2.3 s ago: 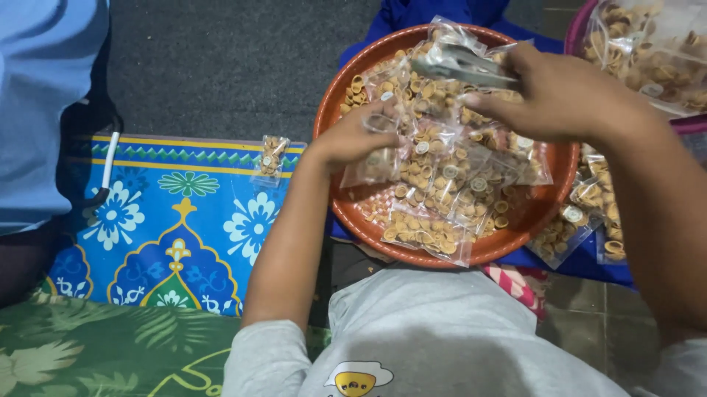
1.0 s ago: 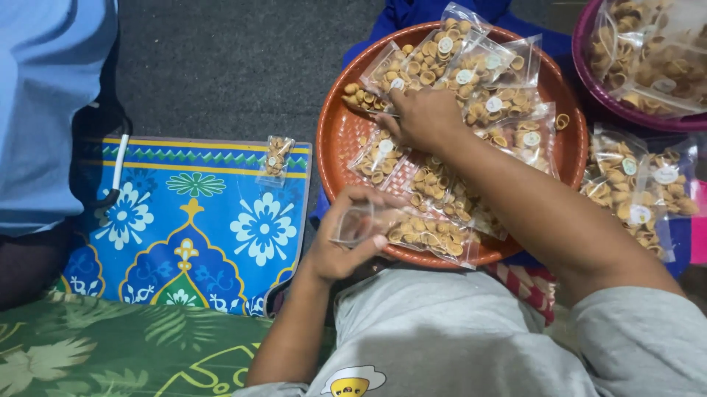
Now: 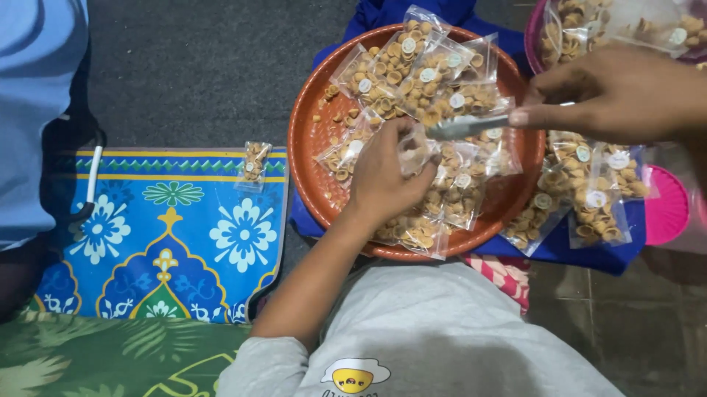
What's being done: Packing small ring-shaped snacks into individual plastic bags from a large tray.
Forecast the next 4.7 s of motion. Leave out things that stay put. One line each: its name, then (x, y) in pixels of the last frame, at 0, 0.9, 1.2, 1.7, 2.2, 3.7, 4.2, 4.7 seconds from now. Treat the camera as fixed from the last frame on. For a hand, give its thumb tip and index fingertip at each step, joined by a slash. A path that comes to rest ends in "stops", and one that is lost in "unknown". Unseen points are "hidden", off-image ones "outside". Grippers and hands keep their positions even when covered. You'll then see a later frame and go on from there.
metal tongs: (473, 125) (453, 103) (380, 120) (344, 126) (342, 110) (497, 154) (411, 188) (393, 81)
clear plastic zip bag: (415, 152) (402, 192) (366, 235) (363, 244) (365, 242) (392, 172) (285, 184) (293, 179)
left hand: (435, 160)/(416, 129) (424, 200)/(407, 169) (399, 226)/(378, 210) (396, 234)/(377, 221) (398, 234)/(380, 219) (414, 181)/(402, 140) (294, 166)/(263, 145) (302, 164)/(281, 147)
right hand: (513, 122)/(537, 139) (452, 112)/(505, 102) (375, 143)/(403, 124) (345, 137)/(376, 121) (348, 126)/(366, 118) (498, 180)/(534, 139) (424, 204)/(429, 181) (386, 91)/(406, 71)

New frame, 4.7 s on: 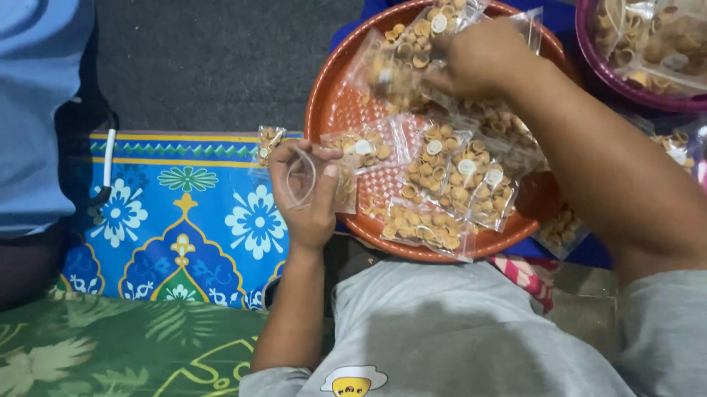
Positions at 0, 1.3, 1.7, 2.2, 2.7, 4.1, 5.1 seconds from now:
metal tongs: (425, 66) (407, 82) (485, 75) (526, 138) (529, 139) (431, 94) (394, 88)
clear plastic zip bag: (320, 182) (356, 169) (407, 133) (464, 140) (450, 146) (356, 80) (318, 146)
filled snack bag with sticker: (384, 75) (397, 139) stops
filled snack bag with sticker: (431, 29) (431, 29) (431, 29) (431, 29) (431, 29) (431, 29) (404, 30)
filled snack bag with sticker: (461, 66) (461, 66) (461, 66) (461, 66) (461, 66) (461, 66) (432, 57)
left hand: (331, 167)/(307, 147) (374, 157)/(355, 135) (433, 142)/(418, 106) (471, 149)/(470, 107) (460, 160)/(489, 118) (382, 67)/(371, 48) (341, 142)/(328, 115)
right hand: (417, 78)/(439, 54) (398, 86)/(422, 86) (480, 92)/(511, 75) (526, 156)/(565, 146) (533, 156)/(592, 146) (434, 108)/(465, 99) (394, 115)/(421, 121)

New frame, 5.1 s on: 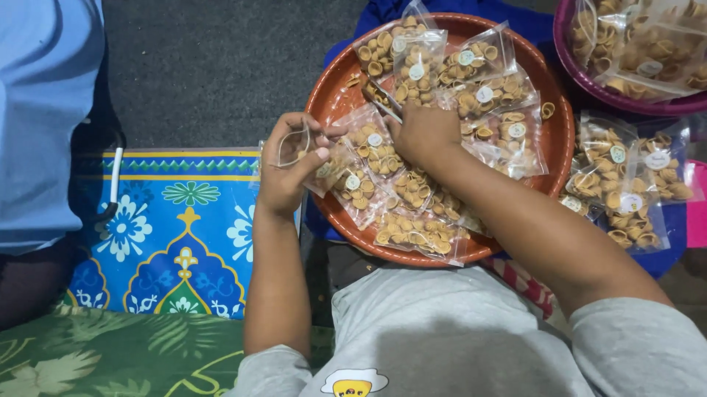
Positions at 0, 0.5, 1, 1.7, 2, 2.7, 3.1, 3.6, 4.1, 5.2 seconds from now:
metal tongs: (384, 99) (423, 89) (438, 128) (445, 130) (433, 137) (411, 125) (440, 116) (423, 151) (493, 79) (432, 62)
clear plastic zip bag: (309, 154) (348, 138) (415, 139) (323, 121) (327, 129) (335, 137) (373, 134) (400, 139) (344, 146) (339, 148)
filled snack bag with sticker: (390, 44) (380, 53) (380, 53) (380, 53) (380, 53) (380, 53) (380, 53) (380, 53) (380, 53) (374, 43)
filled snack bag with sticker: (418, 68) (405, 102) stops
filled snack bag with sticker: (493, 94) (493, 94) (493, 94) (493, 94) (493, 94) (493, 94) (493, 94) (493, 94) (476, 98) hidden
left hand: (330, 150)/(319, 125) (372, 138)/(353, 115) (442, 151)/(415, 110) (340, 112)/(327, 87) (344, 121)/(328, 92) (356, 130)/(342, 102) (392, 144)/(369, 102) (424, 141)/(377, 98) (367, 146)/(326, 117) (360, 144)/(325, 117)
right hand: (385, 124)/(412, 129) (428, 115)/(439, 133) (444, 161)/(470, 173) (446, 148)/(476, 127) (448, 158)/(474, 145) (416, 149)/(441, 144) (451, 149)/(479, 159) (431, 188)/(466, 184) (485, 90)/(505, 49) (431, 78)/(437, 57)

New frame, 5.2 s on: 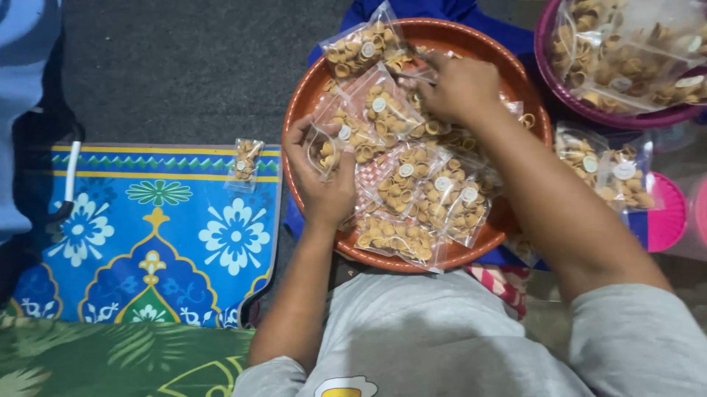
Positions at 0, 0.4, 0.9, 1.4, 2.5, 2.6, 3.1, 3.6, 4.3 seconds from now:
metal tongs: (418, 68) (428, 78) (466, 97) (457, 157) (438, 66) (430, 66) (434, 72) (455, 135) (515, 154)
clear plastic zip bag: (325, 152) (332, 154) (367, 151) (420, 165) (373, 150) (372, 149) (377, 153) (399, 172) (413, 182)
filled snack bag with sticker: (361, 45) (363, 51) (354, 69) stops
left hand: (347, 149)/(312, 119) (355, 154)/(318, 122) (392, 156)/(363, 111) (418, 186)/(435, 127) (366, 132)/(395, 118) (366, 132)/(396, 119) (374, 135)/(400, 121) (369, 132)/(435, 138) (392, 147)/(440, 147)
right hand: (417, 84)/(422, 64) (426, 93)/(432, 85) (477, 109)/(485, 92) (462, 171)/(468, 138) (432, 83)/(446, 68) (424, 82)/(437, 69) (433, 87)/(444, 74) (468, 157)/(463, 130) (510, 183)/(536, 143)

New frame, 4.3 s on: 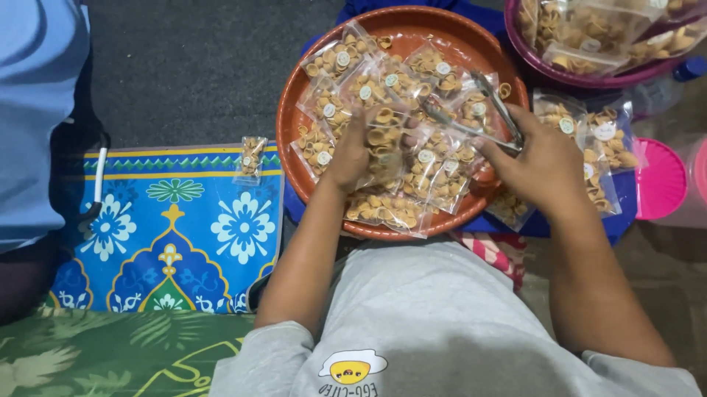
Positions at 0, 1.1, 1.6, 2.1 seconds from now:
clear plastic zip bag: (384, 143) (406, 162) (405, 134) (420, 148)
left hand: (358, 108)/(409, 112) (414, 142)/(421, 130) (393, 108)/(406, 106) (432, 132)/(430, 127)
right hand: (480, 142)/(506, 104) (422, 156)/(419, 137) (431, 117)/(435, 104) (439, 139)/(438, 135)

